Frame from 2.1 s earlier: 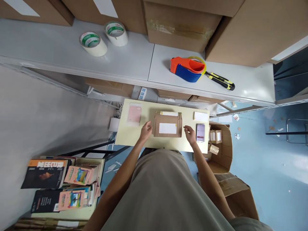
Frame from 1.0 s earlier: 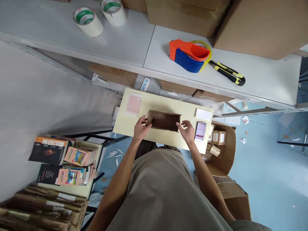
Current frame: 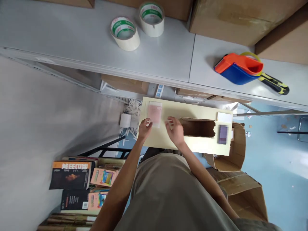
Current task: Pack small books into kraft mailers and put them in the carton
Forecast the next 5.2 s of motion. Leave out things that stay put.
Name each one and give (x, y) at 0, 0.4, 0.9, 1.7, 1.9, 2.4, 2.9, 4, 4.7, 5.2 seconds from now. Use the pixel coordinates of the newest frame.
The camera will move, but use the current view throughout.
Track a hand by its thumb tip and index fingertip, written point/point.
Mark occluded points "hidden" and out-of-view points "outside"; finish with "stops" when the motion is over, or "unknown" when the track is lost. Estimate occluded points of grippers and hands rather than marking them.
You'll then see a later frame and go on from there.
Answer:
small kraft mailer box: (197, 128) (197, 128) (197, 128) (198, 129) (198, 126) (199, 130) (193, 129) (186, 126) (185, 125) (183, 122)
small pink book in clear sleeve: (154, 114) (154, 113) (154, 116) (212, 123) (207, 128) hidden hidden hidden hidden hidden
left hand: (152, 122)/(151, 119) (151, 120)/(149, 116) (148, 115)/(148, 113) (204, 123)/(206, 119) (198, 127)/(203, 124) (193, 129)/(197, 122) (188, 134)/(186, 128) (174, 127)/(175, 123) (173, 123)/(171, 122) (206, 95)/(212, 89)
right hand: (166, 122)/(166, 119) (158, 118)/(159, 117) (157, 121)/(159, 120) (213, 130)/(211, 124) (215, 130)/(213, 124) (222, 129)/(218, 125) (211, 131)/(207, 127) (202, 131)/(199, 126) (201, 129)/(198, 127) (238, 83)/(249, 67)

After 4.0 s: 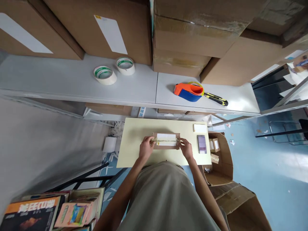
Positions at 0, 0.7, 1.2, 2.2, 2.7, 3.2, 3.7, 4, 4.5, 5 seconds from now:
orange and blue tape dispenser: (189, 92) (189, 92) (187, 91) (160, 135) (155, 153) (156, 150) (157, 148) (161, 148) (169, 143) (163, 141)
left hand: (154, 142)/(155, 138) (152, 139)/(151, 138) (165, 112)/(169, 107) (155, 152)/(155, 150) (130, 147)/(140, 149) (134, 146)/(140, 146) (137, 145)/(143, 147) (142, 143)/(148, 144) (137, 139)/(144, 139) (148, 139)/(150, 139)
right hand: (179, 143)/(177, 139) (178, 141)/(176, 139) (187, 101)/(191, 91) (154, 144)/(159, 141) (147, 161)/(154, 156) (147, 154)/(155, 152) (145, 151)/(155, 149) (148, 151)/(160, 149) (155, 146)/(168, 145) (151, 144)/(163, 142)

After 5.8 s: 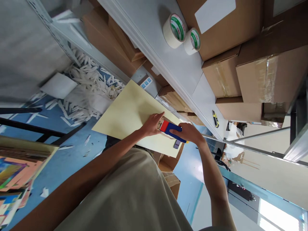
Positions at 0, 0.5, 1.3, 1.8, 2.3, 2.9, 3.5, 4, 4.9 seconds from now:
small kraft mailer box: (162, 126) (162, 129) (167, 130) (164, 129) (162, 129) (162, 130) (162, 129) (165, 131) (187, 141)
orange and blue tape dispenser: (173, 131) (171, 130) (172, 134) (168, 132) (169, 133) (181, 143) (175, 139) (183, 129) (203, 101)
left hand: (162, 131)/(164, 112) (155, 126)/(162, 116) (155, 128)/(161, 118) (157, 122)/(153, 124) (156, 122)/(153, 123) (157, 123)/(154, 124) (158, 123)/(155, 125) (159, 124)/(156, 125) (198, 121)/(205, 114)
right hand: (168, 131)/(178, 134) (168, 130)/(177, 134) (171, 134)/(176, 133) (171, 133)/(171, 131) (175, 135)/(173, 133) (184, 143)/(185, 142) (178, 140)/(177, 139) unknown

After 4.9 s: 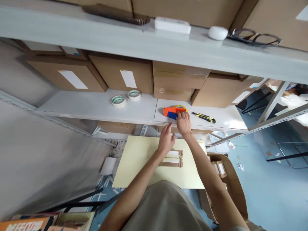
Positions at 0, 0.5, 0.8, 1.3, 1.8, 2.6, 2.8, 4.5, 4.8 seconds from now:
small kraft mailer box: (172, 158) (170, 157) (171, 157) (171, 151) (169, 155) stops
white adhesive label: (199, 146) (199, 146) (199, 146) (199, 146) (199, 146) (199, 146) (198, 145) (189, 143) (189, 144)
left hand: (173, 133)/(173, 123) (162, 159)/(159, 157) (160, 156)/(159, 160) (157, 160)/(157, 159) (155, 165)/(154, 157) (192, 151)/(192, 149) (192, 152)/(192, 148) (185, 140)/(184, 142) unknown
right hand: (179, 118)/(177, 111) (178, 161)/(182, 160) (182, 158)/(180, 162) (183, 161)/(182, 159) (186, 166)/(184, 164) (203, 148)/(203, 147) (203, 148)/(203, 147) (192, 141)/(193, 146) (192, 141)/(193, 146)

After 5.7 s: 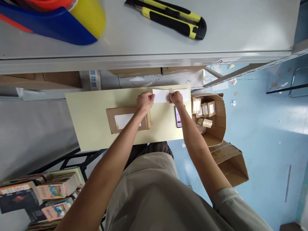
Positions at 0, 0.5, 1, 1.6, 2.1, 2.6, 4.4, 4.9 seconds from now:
white adhesive label: (161, 96) (162, 97) (129, 111) (85, 153) outside outside outside (51, 154)
left hand: (154, 95)/(155, 98) (152, 95)/(154, 97) (119, 114)/(123, 118) (75, 152)/(89, 131) (18, 174)/(37, 172) outside unknown
right hand: (171, 94)/(170, 99) (171, 94)/(169, 98) (159, 95)/(161, 101) (96, 155)/(111, 147) (23, 179)/(45, 170) (14, 167)/(29, 164) (14, 168)/(38, 166) (72, 148)/(86, 150)

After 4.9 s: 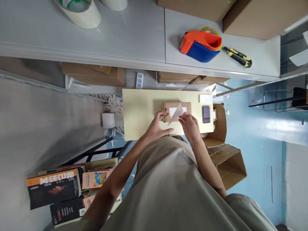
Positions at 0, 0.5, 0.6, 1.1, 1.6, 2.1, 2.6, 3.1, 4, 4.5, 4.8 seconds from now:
white adhesive label: (176, 114) (185, 115) (184, 112) (187, 113) (183, 118) (179, 114) (177, 112) stops
left hand: (174, 130)/(167, 116) (181, 117)/(174, 112) (181, 115)/(174, 111) (184, 116)/(178, 112) (177, 117)/(173, 120) (172, 113)/(169, 115) (170, 110)/(168, 112) (169, 111)/(168, 112) stops
right hand: (184, 112)/(183, 117) (199, 108)/(195, 112) (201, 107)/(197, 111) (199, 110)/(197, 112) (194, 121)/(193, 124) (188, 111)/(188, 115) (185, 112)/(184, 114) (186, 112)/(184, 114) (182, 113)/(182, 114) (177, 110)/(176, 111) (173, 115)/(174, 115)

